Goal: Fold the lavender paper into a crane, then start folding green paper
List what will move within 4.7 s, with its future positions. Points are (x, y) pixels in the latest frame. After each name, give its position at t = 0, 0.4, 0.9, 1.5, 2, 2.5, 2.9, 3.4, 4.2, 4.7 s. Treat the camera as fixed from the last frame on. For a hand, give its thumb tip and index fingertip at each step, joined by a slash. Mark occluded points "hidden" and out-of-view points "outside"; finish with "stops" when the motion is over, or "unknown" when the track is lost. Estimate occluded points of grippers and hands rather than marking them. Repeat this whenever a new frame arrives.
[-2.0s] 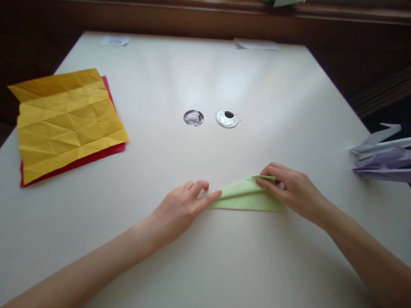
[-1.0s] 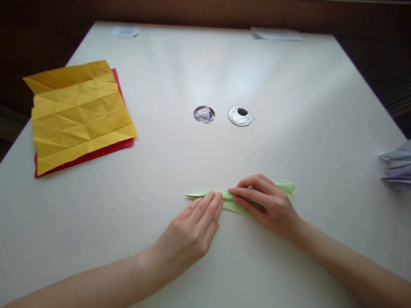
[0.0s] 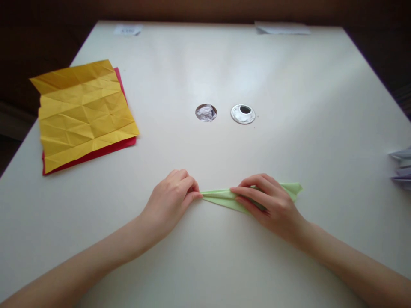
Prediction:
left hand: (198, 191)/(194, 197) (195, 191)/(191, 196) (194, 191)/(189, 195) (213, 233)/(216, 208) (213, 232)/(212, 203) (211, 227)/(211, 200) (215, 223)/(216, 195) (220, 224)/(218, 195) (209, 199)/(219, 197) (220, 193)/(223, 193)
right hand: (242, 197)/(233, 193) (242, 196)/(233, 193) (242, 196)/(233, 192) (242, 196)/(233, 191) (242, 196)/(234, 191) (243, 195)/(234, 190) (243, 195)/(235, 192) (244, 196)/(237, 194) (243, 192)/(236, 192) (247, 188)/(239, 192)

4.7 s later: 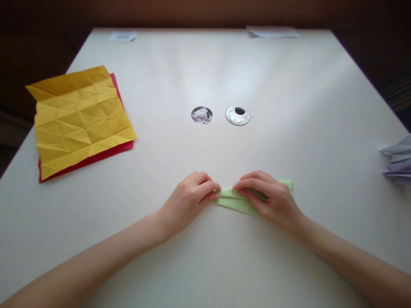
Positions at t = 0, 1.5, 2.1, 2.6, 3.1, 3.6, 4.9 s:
left hand: (217, 194)/(221, 193) (216, 192)/(219, 192) (210, 219)/(210, 195) (202, 217)/(207, 193) (197, 205)/(202, 190) (188, 204)/(196, 189) (212, 193)/(221, 192)

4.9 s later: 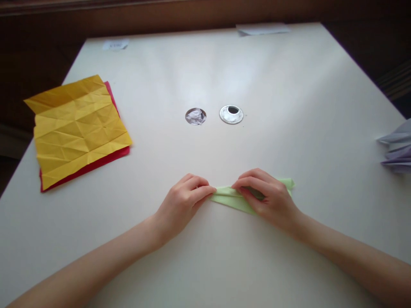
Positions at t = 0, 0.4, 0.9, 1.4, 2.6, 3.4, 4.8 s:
light green folded paper: (244, 197) (243, 196) (243, 197) (242, 198) (250, 198) (250, 200) (253, 204)
left hand: (209, 193)/(217, 192) (210, 192)/(215, 190) (210, 191)/(216, 191) (208, 193)/(216, 191) (211, 206)/(211, 189) (212, 204)/(212, 191) (227, 213)/(234, 194)
right hand: (242, 186)/(235, 191) (244, 187)/(240, 191) (244, 187)/(243, 190) (246, 188)/(246, 191) (225, 215)/(216, 191) (262, 226)/(265, 182) (268, 208)/(258, 197)

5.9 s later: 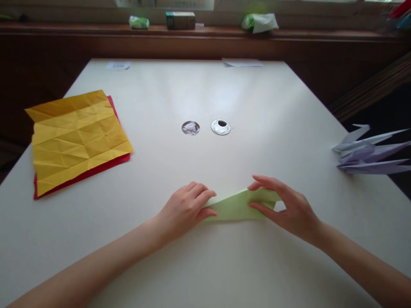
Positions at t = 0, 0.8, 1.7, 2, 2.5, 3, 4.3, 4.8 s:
light green folded paper: (240, 206) (242, 202) (237, 176) (237, 177) (235, 182) (237, 184) stops
left hand: (214, 209)/(214, 199) (211, 210)/(215, 203) (211, 184)/(212, 178) (202, 184)/(206, 183) (202, 185)/(207, 186) (202, 185)/(205, 187) (201, 193)/(215, 190) (201, 192)/(210, 188)
right hand: (255, 200)/(253, 177) (258, 203)/(254, 190) (230, 177)/(217, 167) (229, 179)/(218, 174) (237, 180)/(229, 183) (249, 176)/(246, 178) (276, 171)/(263, 173) (231, 194)/(219, 190)

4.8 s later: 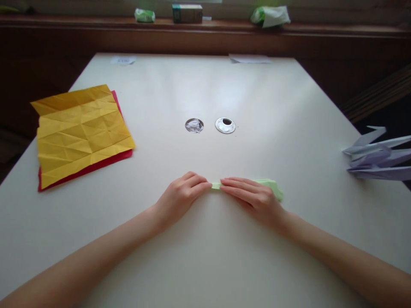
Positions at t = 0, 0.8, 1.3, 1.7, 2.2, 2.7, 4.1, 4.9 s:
left hand: (203, 191)/(213, 188) (193, 187)/(199, 186) (188, 188)/(200, 185) (189, 185)/(194, 186) (188, 186)/(191, 188) (177, 181)/(180, 182) (203, 193)/(211, 188) (210, 195)/(218, 190)

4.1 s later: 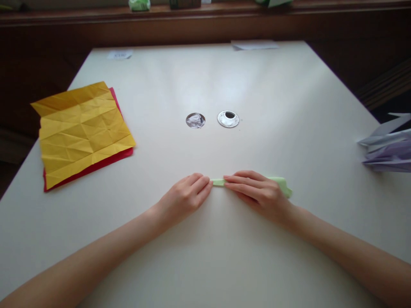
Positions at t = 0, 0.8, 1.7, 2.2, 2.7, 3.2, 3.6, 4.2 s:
left hand: (206, 190)/(214, 185) (213, 193)/(221, 187) (215, 189)/(221, 186) (220, 193)/(226, 188) (221, 193)/(226, 187) (224, 190)/(225, 192) (240, 189)/(243, 192) (241, 199)/(243, 192)
right hand: (238, 191)/(226, 187) (238, 189)/(226, 187) (246, 187)/(239, 188) (232, 208)/(228, 185) (233, 228)/(235, 185) (261, 195)/(250, 187) (260, 191)/(253, 189) (251, 209)/(246, 186)

